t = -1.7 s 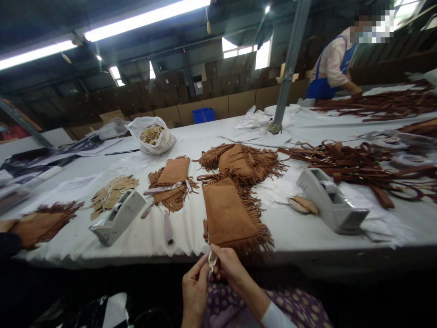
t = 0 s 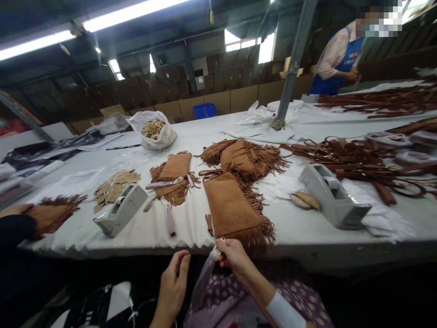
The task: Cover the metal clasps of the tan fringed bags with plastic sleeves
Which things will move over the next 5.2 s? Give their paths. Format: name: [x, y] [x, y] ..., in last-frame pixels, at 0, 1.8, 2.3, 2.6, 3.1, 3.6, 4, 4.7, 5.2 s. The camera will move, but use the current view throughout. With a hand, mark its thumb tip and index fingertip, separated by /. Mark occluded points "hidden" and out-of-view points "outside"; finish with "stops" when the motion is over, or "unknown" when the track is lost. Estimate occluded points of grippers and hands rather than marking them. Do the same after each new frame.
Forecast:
plastic-sleeved wrist strap with clasp: [207, 272] hidden hidden [220, 254] [219, 254] [220, 254] [220, 253] [219, 258] [222, 255]
right hand: [214, 237]/[216, 250] [362, 198]/[363, 205] [375, 221]/[368, 230] [370, 227]/[368, 235] [253, 263]/[253, 269] [218, 254]/[223, 268] [217, 254]/[223, 268] [224, 249]/[229, 266] [220, 259]/[228, 245]

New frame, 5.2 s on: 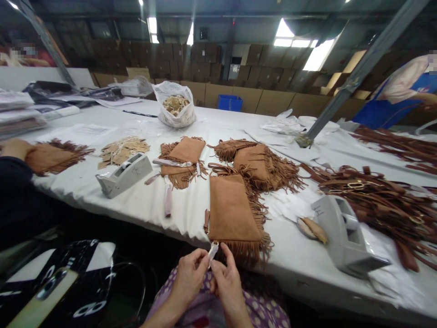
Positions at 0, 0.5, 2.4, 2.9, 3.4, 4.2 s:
tan fringed suede bag: [232, 212] [234, 215] hidden [239, 220] [237, 219] [235, 217]
left hand: [211, 255]/[211, 262] [215, 259]/[211, 253] unknown

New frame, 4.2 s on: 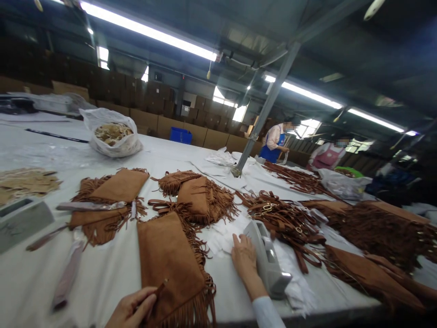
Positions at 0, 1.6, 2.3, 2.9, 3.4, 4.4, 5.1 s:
tan fringed suede bag: [171, 264] hidden [165, 257] [165, 255] [164, 261] stops
small translucent sleeve: hidden hidden [177, 273] [166, 277] [132, 322] outside outside

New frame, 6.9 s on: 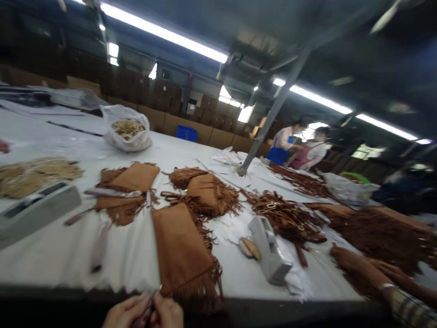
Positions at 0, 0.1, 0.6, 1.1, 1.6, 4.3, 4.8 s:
tan fringed suede bag: [182, 250] [184, 242] [181, 241] [181, 241] [180, 241] hidden hidden
small translucent sleeve: [148, 301] [151, 291] [147, 291] [152, 293] [147, 302] hidden hidden
left hand: [157, 291]/[153, 303] [154, 289]/[153, 301] [152, 284]/[152, 295] [149, 301]/[160, 287] [137, 327]/[156, 303] unknown
right hand: [161, 283]/[158, 311] [157, 284]/[155, 310] [155, 283]/[155, 303] [156, 285]/[158, 302] [154, 286]/[156, 306] [290, 256]/[293, 267] [294, 273]/[292, 286]

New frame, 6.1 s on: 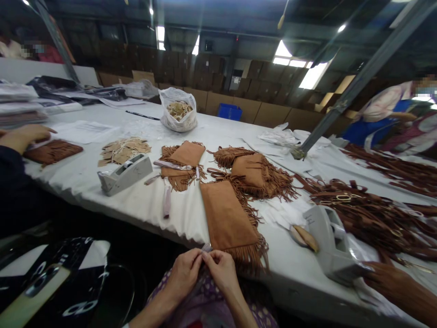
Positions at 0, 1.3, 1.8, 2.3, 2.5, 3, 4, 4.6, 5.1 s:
plastic-sleeved wrist strap with clasp: [213, 274] [213, 274] [213, 274] [213, 274] [213, 274] hidden hidden [202, 260] [202, 267]
small translucent sleeve: [206, 249] hidden hidden [208, 258] [201, 254] [201, 251] [202, 255] [207, 262] [212, 268]
right hand: [204, 252]/[205, 263] [424, 310]/[398, 307] [310, 247]/[307, 247] [226, 249]/[223, 257] [211, 259]/[208, 270] [202, 257]/[213, 242] [201, 258]/[209, 238] [212, 252]/[215, 241] [269, 242]/[271, 238]

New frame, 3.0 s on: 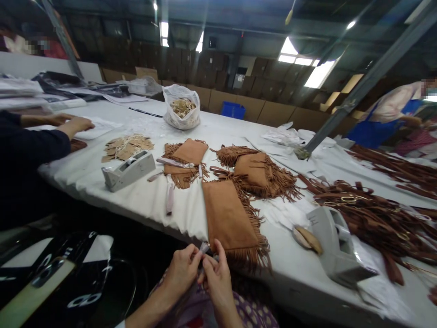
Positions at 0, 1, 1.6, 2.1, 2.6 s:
small translucent sleeve: [203, 249] [204, 253] [210, 260] [215, 267] [215, 267]
left hand: [203, 250]/[201, 260] [206, 258]/[202, 261] [201, 253]/[210, 256] [207, 255]/[209, 267] [208, 273]/[202, 284]
right hand: [205, 255]/[215, 240] [204, 256]/[212, 236] [215, 250]/[217, 239] [273, 242]/[274, 238] [291, 239]/[292, 234]

